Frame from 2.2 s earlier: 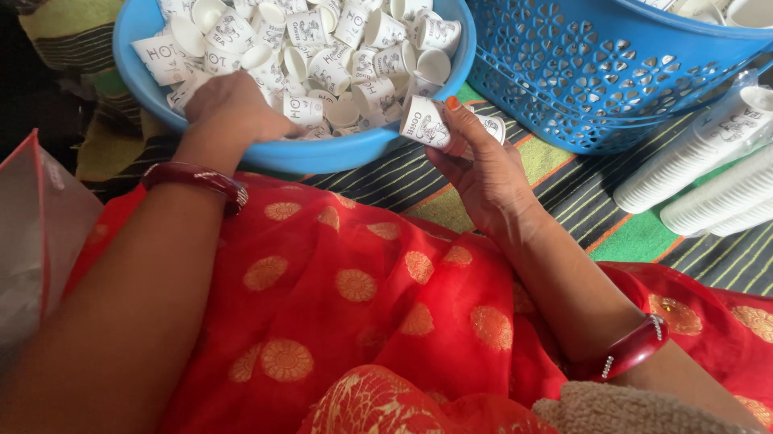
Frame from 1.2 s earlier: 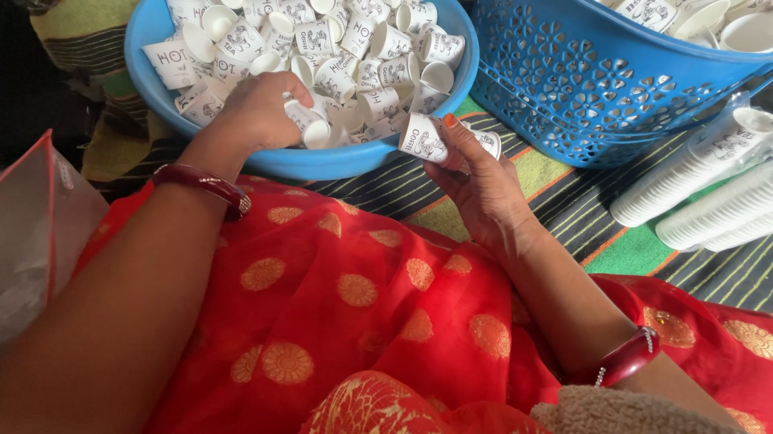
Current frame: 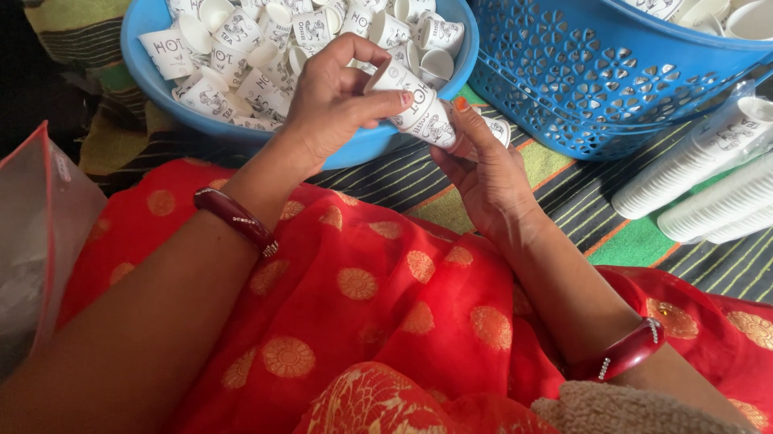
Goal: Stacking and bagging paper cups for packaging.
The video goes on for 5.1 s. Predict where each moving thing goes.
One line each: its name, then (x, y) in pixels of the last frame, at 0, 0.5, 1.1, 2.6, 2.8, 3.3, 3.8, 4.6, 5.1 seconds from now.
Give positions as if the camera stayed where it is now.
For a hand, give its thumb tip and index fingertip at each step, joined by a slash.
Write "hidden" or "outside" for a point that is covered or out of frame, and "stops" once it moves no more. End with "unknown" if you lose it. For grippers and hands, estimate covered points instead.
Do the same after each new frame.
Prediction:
white printed paper cup: (400, 93) (426, 115) (429, 123) hidden hidden hidden hidden hidden hidden
white printed paper cup: hidden hidden hidden (310, 83) (356, 83) (390, 110) (428, 121) hidden hidden
left hand: (406, 98)/(389, 62) (414, 113)/(409, 87) (420, 122)/(416, 98) (310, 100)/(300, 69) (348, 88)/(339, 61) (380, 114)/(386, 84) (424, 114)/(412, 98) (268, 128)/(244, 111) (272, 134)/(248, 116)

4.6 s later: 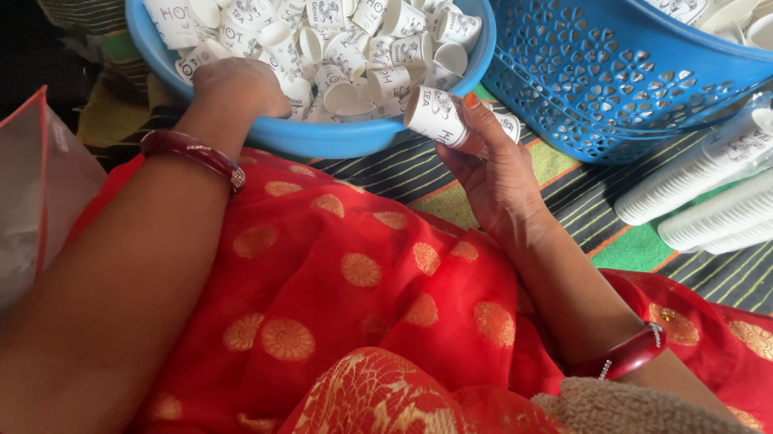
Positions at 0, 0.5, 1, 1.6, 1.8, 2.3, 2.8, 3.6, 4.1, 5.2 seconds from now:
white printed paper cup: hidden hidden (347, 30) (411, 67) (407, 73) (414, 82) (442, 107) hidden hidden hidden
left hand: (278, 111)/(255, 92) (283, 117)/(259, 97) (363, 56)/(326, 0) (415, 110)/(393, 45) (413, 115)/(393, 41) (408, 107)/(415, 43) (417, 112)/(426, 71) (361, 66)/(350, 52) (302, 127)/(293, 111) (393, 82)/(406, 48)
right hand: (476, 103)/(460, 104) (475, 103)/(459, 104) (474, 102)/(461, 103) (480, 100)/(465, 102) (480, 101)/(464, 102) (487, 97)/(467, 101) (487, 96)/(465, 99) (448, 119)/(471, 108) (467, 119)/(461, 112) (491, 101)/(472, 98)

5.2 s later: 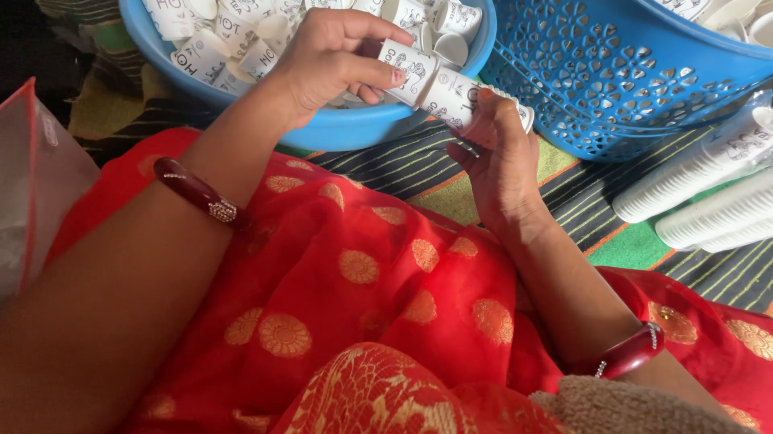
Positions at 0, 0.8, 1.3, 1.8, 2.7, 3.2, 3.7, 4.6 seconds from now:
stack of nested paper cups: (476, 107) (451, 102) (451, 104) (456, 102) (443, 119) (444, 114) (449, 117) (442, 119)
white printed paper cup: (407, 72) (423, 89) hidden hidden hidden hidden hidden hidden
white printed paper cup: hidden hidden hidden hidden (346, 60) (357, 17) (404, 73) (413, 105)
left hand: (397, 76)/(411, 42) (420, 80)/(428, 67) (419, 112)/(445, 52) (344, 82)/(347, 56) (358, 75)/(349, 41) (353, 1)/outside (394, 47)/(387, 57) (398, 42)/(397, 74)
right hand: (496, 97)/(476, 94) (543, 87)/(476, 102) (518, 82)/(454, 103) (480, 100)/(465, 97) (456, 117)/(453, 110) (461, 115)/(452, 109) (462, 110)/(449, 108) (438, 123)/(449, 103)

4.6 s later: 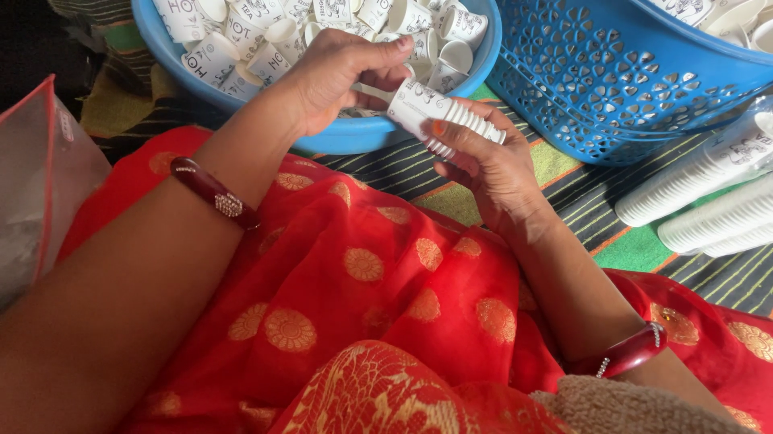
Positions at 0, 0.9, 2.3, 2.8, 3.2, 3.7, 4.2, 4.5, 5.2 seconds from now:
white printed paper cup: hidden hidden (385, 60) (409, 97) (414, 98) (410, 102) hidden hidden hidden
left hand: (403, 45)/(401, 76) (383, 103)/(353, 88) (381, 33)/(366, 35) (404, 78)/(398, 67) (410, 86)/(405, 71) (403, 58)/(396, 69) (388, 108)/(378, 57) (390, 112)/(386, 76) (376, 23)/(350, 15)

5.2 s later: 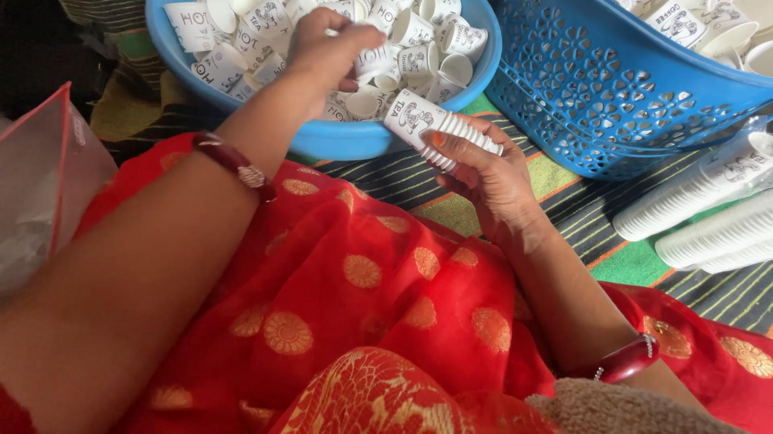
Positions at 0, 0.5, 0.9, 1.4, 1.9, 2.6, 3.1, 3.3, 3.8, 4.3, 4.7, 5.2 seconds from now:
stack of nested paper cups: (442, 130) (447, 129) (453, 129) (448, 125) (443, 126) (443, 123) (443, 123) (443, 124) (444, 124) (443, 123) (449, 117) (452, 116)
white printed paper cup: (373, 58) (398, 82) (415, 101) (419, 108) hidden hidden hidden hidden hidden hidden hidden hidden
white printed paper cup: hidden hidden hidden hidden hidden hidden (359, 119) (366, 104) (384, 65) (412, 104) hidden hidden
left hand: (382, 41)/(358, 32) (396, 68)/(393, 59) (406, 98)/(399, 72) (410, 113)/(405, 86) (386, 46)/(353, 39) (347, 116)/(348, 111) (368, 123)/(355, 98) (375, 80)/(368, 85) (371, 50)/(397, 73) (391, 89)/(399, 84) (372, 79)/(381, 72) (361, 105)/(361, 107)
right hand: (442, 139)/(450, 122) (447, 133)/(458, 118) (451, 133)/(460, 119) (450, 134)/(459, 120) (447, 133)/(456, 118) (448, 132)/(456, 118) (447, 133)/(456, 119) (448, 133)/(455, 120) (449, 133)/(458, 118) (449, 132)/(458, 119) (458, 128)/(464, 116) (460, 128)/(467, 115)

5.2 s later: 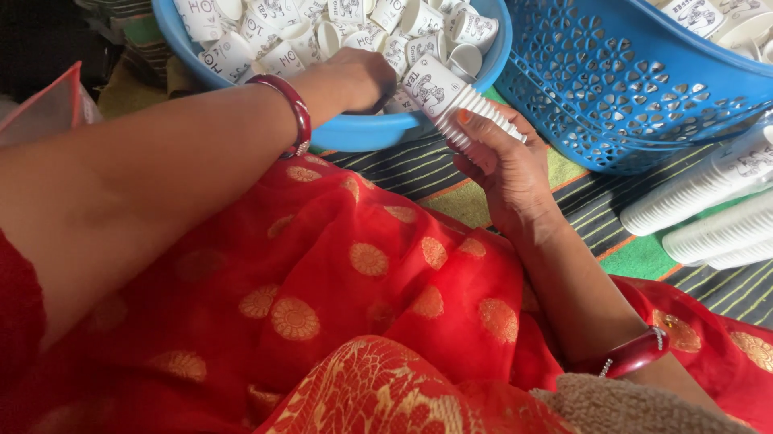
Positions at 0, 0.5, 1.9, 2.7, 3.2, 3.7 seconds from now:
stack of nested paper cups: (461, 107) (463, 108) (459, 111) (470, 116) (461, 113) (487, 96)
white printed paper cup: hidden hidden (407, 52) (412, 72) (429, 89) hidden
left hand: (368, 95)/(368, 97) (369, 93)/(377, 90) (396, 65)/(382, 42) (391, 38)/(403, 43) (402, 41)/(406, 63) (327, 123)/(329, 108)
right hand: (470, 120)/(477, 107) (470, 119)/(475, 107) (468, 122)/(476, 110) (472, 122)/(482, 113) (472, 124)/(482, 115) (496, 109)/(500, 103)

